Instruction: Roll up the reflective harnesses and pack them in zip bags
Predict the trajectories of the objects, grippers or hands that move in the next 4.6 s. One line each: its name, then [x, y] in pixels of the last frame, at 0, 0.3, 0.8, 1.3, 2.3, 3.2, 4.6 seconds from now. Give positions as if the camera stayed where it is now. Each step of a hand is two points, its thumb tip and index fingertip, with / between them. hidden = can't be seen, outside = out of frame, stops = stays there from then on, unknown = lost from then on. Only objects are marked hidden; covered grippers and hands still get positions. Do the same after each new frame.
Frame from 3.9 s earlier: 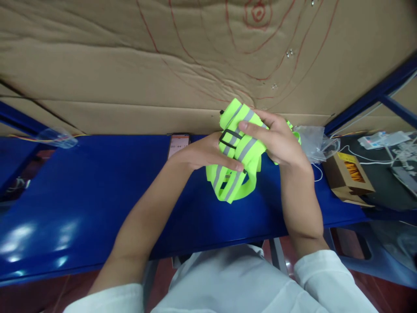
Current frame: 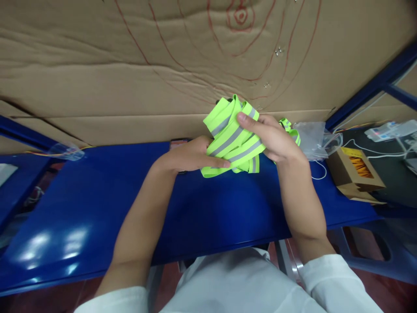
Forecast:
neon yellow reflective harness: [230, 137] [225, 137] [220, 141] [225, 128] [216, 132] [217, 132] [231, 123]
left hand: [234, 167]/[236, 153] [224, 170]/[222, 165] [238, 158]/[232, 152] [220, 148]/[216, 144] [225, 152]/[223, 142] [226, 151]/[218, 152] [235, 137]/[233, 117]
right hand: [234, 111]/[225, 119] [230, 115]/[224, 122] [223, 118]/[218, 126] [236, 108]/[221, 114] [209, 138]/[219, 111] [212, 142]/[210, 135] [225, 134]/[222, 127]

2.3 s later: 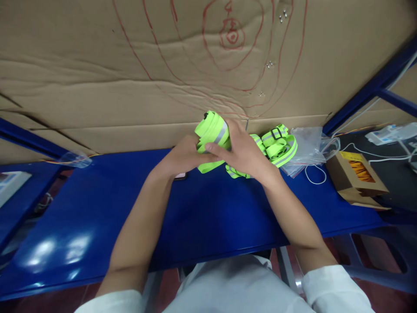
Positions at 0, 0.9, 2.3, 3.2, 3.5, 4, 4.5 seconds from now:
neon yellow reflective harness: [212, 139] [213, 139] [225, 131] [239, 253] [240, 253] [235, 244] [248, 207]
clear plastic zip bag: [308, 143] [308, 143] [308, 143] [308, 143] [312, 143] [203, 186] [207, 185]
left hand: [221, 158]/[220, 148] [222, 158]/[215, 158] [228, 145]/[227, 125] [310, 189]/[311, 185] [317, 152]/[315, 147] [194, 214]/[210, 196] [193, 206]/[222, 192]
right hand: [205, 146]/[215, 120] [207, 149]/[207, 142] [219, 142]/[218, 135] [245, 259]/[234, 241] [250, 262]/[241, 251] [252, 260]/[228, 241] [246, 213]/[242, 206]

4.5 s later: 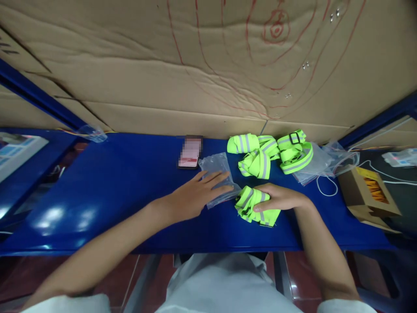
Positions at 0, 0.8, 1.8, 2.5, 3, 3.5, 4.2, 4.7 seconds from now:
neon yellow reflective harness: [257, 206] [263, 211] [241, 197] [236, 194] [239, 197] [237, 202] [236, 195] [232, 191]
clear plastic zip bag: [219, 178] [220, 187] [205, 185] [199, 185] [199, 190] [197, 192] [196, 189] [194, 186]
left hand: [202, 197]/[233, 188] [238, 229]/[251, 184] [232, 216]/[240, 179] [231, 208]/[239, 178] [238, 215]/[241, 180] [237, 217]/[243, 183] [230, 209]/[243, 184] [230, 203]/[237, 173]
right hand: [255, 212]/[250, 205] [259, 212]/[256, 212] [237, 194]/[240, 188] [236, 196]/[236, 183] [238, 196]/[239, 181] [237, 201]/[231, 195] [237, 187]/[241, 180] [237, 207]/[237, 172]

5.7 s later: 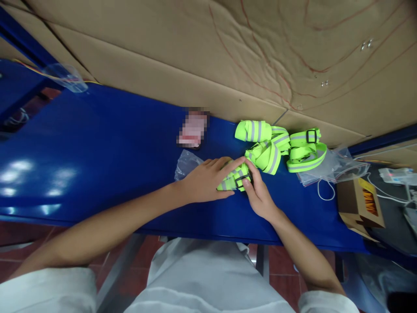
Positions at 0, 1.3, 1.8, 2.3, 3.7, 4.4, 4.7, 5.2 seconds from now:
neon yellow reflective harness: [234, 177] [237, 181] [239, 191] [238, 189] [219, 187] [218, 183] [204, 182] [218, 184]
clear plastic zip bag: [197, 170] [216, 182] [218, 187] [217, 186] [204, 179] [201, 176] [202, 179] [216, 182]
left hand: [231, 190]/[244, 158] [239, 206]/[240, 148] [239, 216]/[245, 155] [238, 211]/[245, 156] [227, 195]/[251, 172] [228, 189]/[244, 165] [226, 196]/[252, 179] [215, 198]/[233, 174]
right hand: [244, 182]/[244, 159] [256, 205]/[258, 172] unknown

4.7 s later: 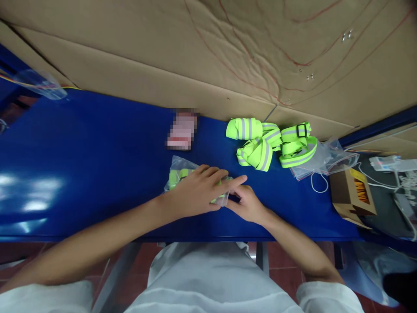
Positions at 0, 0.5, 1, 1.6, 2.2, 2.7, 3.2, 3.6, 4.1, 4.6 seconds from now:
neon yellow reflective harness: [195, 184] [211, 186] [211, 189] [208, 180] [205, 193] [207, 201] [210, 200] [210, 204] [207, 203] [209, 207]
clear plastic zip bag: [194, 182] [208, 184] [211, 188] [209, 179] [210, 192] [209, 196] [211, 195] [211, 199] [208, 201] [209, 204]
left hand: [220, 196]/[244, 177] [209, 199]/[226, 174] [215, 209]/[223, 171] [214, 196]/[220, 164] [206, 202]/[224, 168] [212, 184]/[219, 170] [212, 170]/[217, 173] [216, 175]/[216, 175] stops
right hand: [219, 202]/[217, 191] [223, 200]/[224, 199] [222, 200]/[221, 203] [234, 190]/[227, 185] [243, 209]/[240, 172] [229, 194]/[239, 196] [236, 177]/[240, 183] [234, 176]/[241, 183] [237, 175]/[238, 180] [236, 177]/[241, 183]

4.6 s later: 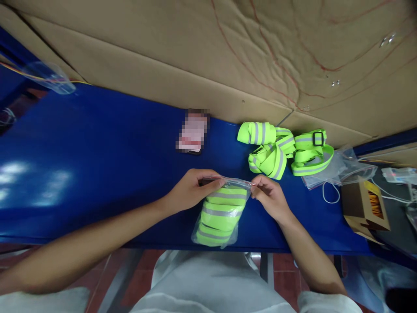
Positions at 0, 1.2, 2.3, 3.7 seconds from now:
neon yellow reflective harness: [220, 217] [220, 222] [220, 228] [222, 230]
clear plastic zip bag: [221, 213] [221, 219] [220, 225] [221, 228]
left hand: [227, 182]/[227, 185] [229, 189]/[229, 191] [230, 194]/[230, 197] [229, 195]/[231, 191]
right hand: [249, 185]/[252, 191] [244, 191]/[246, 194] [237, 196]/[238, 198] [234, 196]/[236, 197]

